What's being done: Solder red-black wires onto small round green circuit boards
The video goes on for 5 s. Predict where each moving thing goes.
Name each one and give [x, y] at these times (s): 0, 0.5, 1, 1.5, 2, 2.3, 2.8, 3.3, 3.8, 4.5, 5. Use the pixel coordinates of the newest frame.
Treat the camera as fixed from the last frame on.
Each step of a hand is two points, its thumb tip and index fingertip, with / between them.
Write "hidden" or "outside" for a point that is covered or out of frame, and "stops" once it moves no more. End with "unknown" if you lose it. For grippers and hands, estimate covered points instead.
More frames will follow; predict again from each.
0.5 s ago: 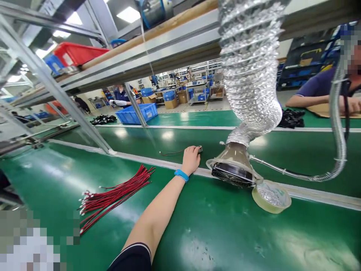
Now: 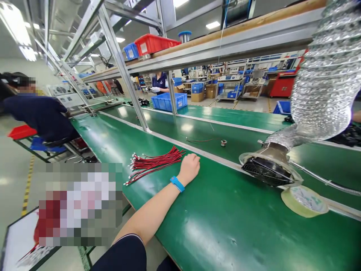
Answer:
grey soldering iron: hidden outside [319, 269] outside outside outside outside outside outside outside outside
round green circuit board: hidden [327, 260] [305, 250] outside outside outside outside outside outside outside outside
red-black wire with white plug: hidden hidden [190, 144] [230, 196] [236, 198] [248, 200] [250, 202] [250, 201] [250, 202] [252, 202] [254, 202]
left hand: [198, 164]/[200, 161] [181, 151]/[181, 154] [190, 148]/[188, 145] [279, 248]/[274, 254] [272, 246]/[266, 250] [272, 252]/[268, 256] [274, 255]/[269, 259] [273, 255]/[268, 258] [273, 255]/[268, 258] [274, 257]/[269, 261] [276, 257]/[270, 261]

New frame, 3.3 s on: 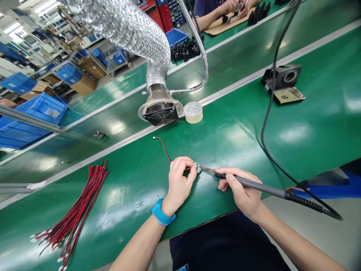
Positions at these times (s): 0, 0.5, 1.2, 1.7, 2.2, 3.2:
grey soldering iron: [251, 184] [253, 182] [249, 182] [254, 183] [247, 178] [210, 98]
round green circuit board: [197, 168] [197, 168] [198, 168] [198, 168] [196, 168] [123, 124]
left hand: [195, 165]/[194, 170] [195, 165]/[194, 170] [196, 166]/[195, 171] [196, 165]/[195, 171] [193, 165]/[193, 170] [125, 125]/[121, 120]
right hand: [227, 174]/[217, 173] [232, 172]/[220, 169] [226, 172]/[216, 171] [231, 171]/[220, 170] [230, 167]/[221, 161] [209, 93]/[207, 88]

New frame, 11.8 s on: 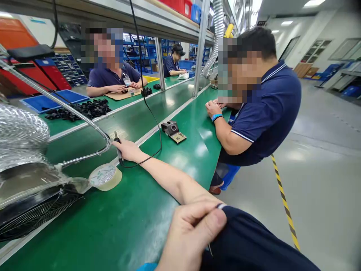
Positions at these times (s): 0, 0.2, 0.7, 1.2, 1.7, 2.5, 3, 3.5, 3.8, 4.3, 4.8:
grey soldering iron: [118, 148] [117, 147] [117, 149] [119, 156] [119, 153] [118, 152] [119, 154] stops
left hand: [228, 210]/[235, 226] [205, 183]/[205, 197] [237, 225]/[235, 200] unknown
right hand: [120, 149]/[113, 145] [120, 149]/[113, 146] [116, 151]/[111, 147] [111, 155]/[111, 148] [112, 155]/[111, 148] [112, 155]/[113, 148] [112, 155]/[112, 148] [116, 151]/[110, 148] stops

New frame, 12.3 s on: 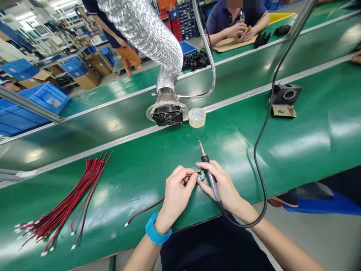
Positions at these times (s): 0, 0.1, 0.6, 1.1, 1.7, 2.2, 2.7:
grey soldering iron: [211, 178] [212, 178] [259, 191] [256, 188] [259, 186] [256, 184] [255, 185]
red-black wire with white plug: [148, 209] [149, 208] [155, 204] [158, 202] [158, 201] stops
right hand: [199, 179]/[196, 164] [201, 180]/[198, 163] [238, 183]/[227, 180] [232, 180]/[223, 179] [238, 179]/[227, 176] [234, 178]/[224, 175] [232, 178]/[222, 176]

